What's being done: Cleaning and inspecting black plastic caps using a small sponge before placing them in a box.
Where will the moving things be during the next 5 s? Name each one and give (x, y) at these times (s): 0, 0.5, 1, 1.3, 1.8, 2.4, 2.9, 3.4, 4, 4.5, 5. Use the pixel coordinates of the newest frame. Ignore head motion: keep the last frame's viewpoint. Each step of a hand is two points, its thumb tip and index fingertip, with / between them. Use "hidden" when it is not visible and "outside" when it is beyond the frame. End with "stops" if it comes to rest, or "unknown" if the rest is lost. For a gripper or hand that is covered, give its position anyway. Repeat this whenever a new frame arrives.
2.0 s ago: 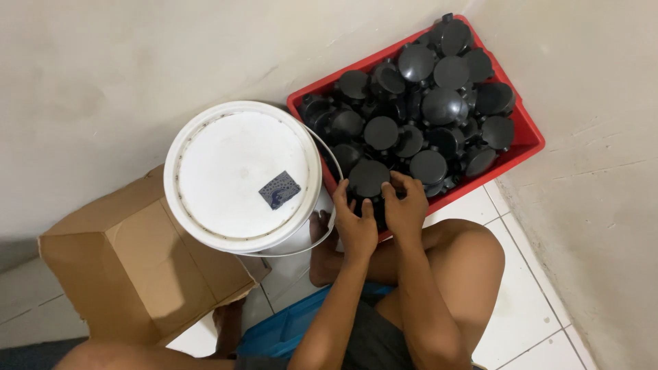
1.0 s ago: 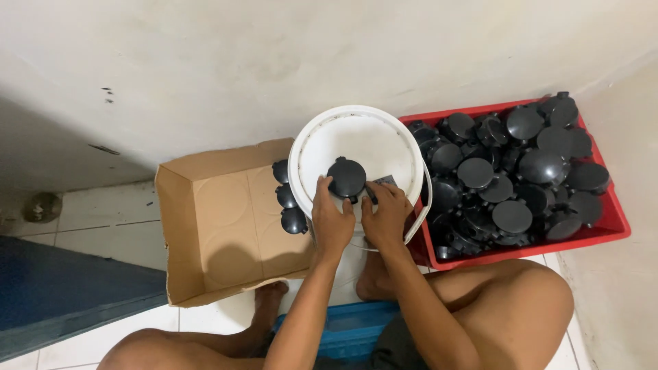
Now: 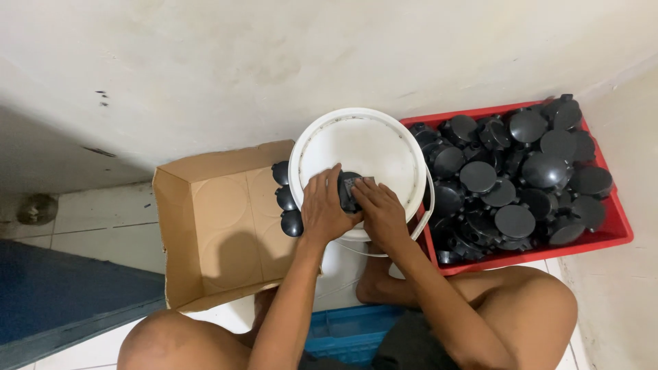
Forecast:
black plastic cap: (347, 191) (349, 189) (356, 186) stops
small gray sponge: (356, 188) (351, 188) (366, 182) (357, 188) (366, 177) (367, 178) (370, 181) (367, 194) (359, 194) (359, 176) (358, 180)
left hand: (363, 209)/(339, 163) (361, 213)/(338, 163) (364, 211)/(341, 163) (359, 206)/(338, 161) (359, 209)/(339, 161) (350, 208)/(340, 163) (350, 209)/(339, 162) (353, 211)/(339, 164) (352, 208)/(335, 162) (351, 206)/(336, 162) (347, 204)/(335, 163)
right hand: (363, 201)/(353, 189) (360, 198)/(345, 184) (370, 199)/(362, 175) (360, 206)/(344, 195) (364, 192)/(352, 174) (347, 192)/(352, 172) (355, 195)/(359, 172) (357, 216)/(358, 191) (349, 219)/(349, 194) (343, 196)/(347, 172) (343, 199)/(347, 174)

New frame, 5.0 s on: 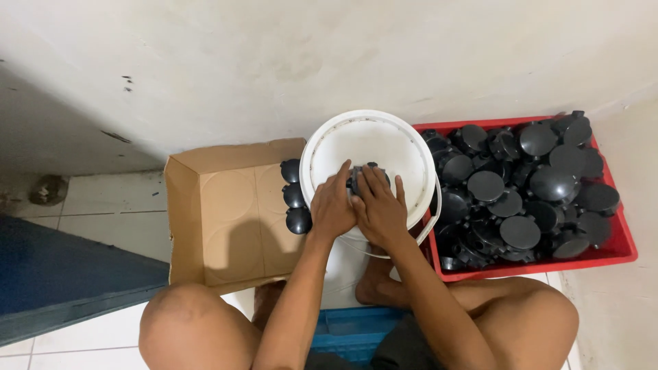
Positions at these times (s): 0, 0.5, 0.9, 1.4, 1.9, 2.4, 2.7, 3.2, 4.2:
black plastic cap: (368, 183) (369, 182) (373, 179) (374, 179) (378, 177) (382, 173) stops
small gray sponge: (368, 180) (382, 192) (374, 181) (383, 176) (391, 179) stops
white lidded bucket: (367, 177) (367, 177) (367, 177) (367, 177) (367, 177) (367, 177) (367, 177) (369, 173) (373, 194)
left hand: (356, 202)/(347, 161) (366, 209)/(347, 160) (355, 208)/(349, 160) (354, 205)/(351, 161) (359, 211)/(350, 163) (361, 209)/(353, 160) (371, 201)/(346, 157) (321, 184)/(302, 178) (320, 211)/(306, 204)
right hand: (353, 197)/(357, 173) (368, 214)/(375, 190) (355, 210)/(360, 184) (358, 193)/(364, 168) (365, 202)/(372, 177) (363, 212)/(365, 189) (397, 196)/(410, 176) (421, 182)/(439, 173) (423, 209)/(441, 197)

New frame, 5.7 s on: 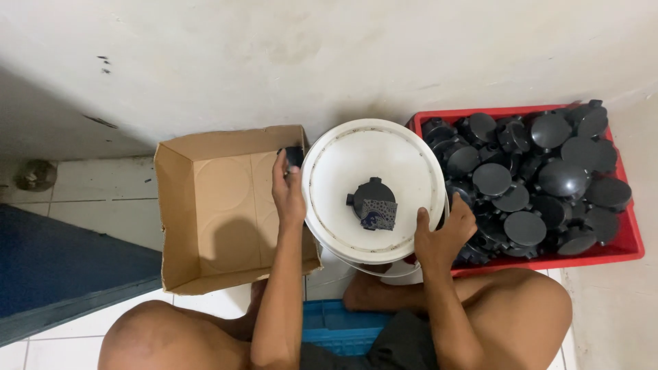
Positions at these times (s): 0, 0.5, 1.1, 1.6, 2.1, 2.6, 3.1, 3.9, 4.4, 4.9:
black plastic cap: (373, 200) (378, 207) (377, 205) (376, 210) (381, 210) (386, 212) (386, 217) stops
small gray sponge: (378, 214) (385, 221) (391, 214) (383, 224) (381, 216) (389, 206) (390, 205) (377, 214) (377, 206) (390, 217)
left hand: (295, 166)/(282, 151) (367, 232)/(359, 177) (373, 230)/(353, 169) (368, 225)/(352, 168) (362, 225)/(353, 171) (369, 227)/(359, 178) (363, 226)/(357, 175) (358, 228)/(351, 172) (360, 226)/(353, 172) (369, 229)/(350, 169)
right hand: (421, 213)/(458, 194) (366, 238)/(371, 211) (383, 230)/(384, 204) (368, 238)/(370, 212) (361, 232)/(362, 205) (361, 219)/(362, 192) (365, 208)/(369, 186) (356, 227)/(357, 197) (358, 213)/(362, 186) (375, 224)/(376, 197)

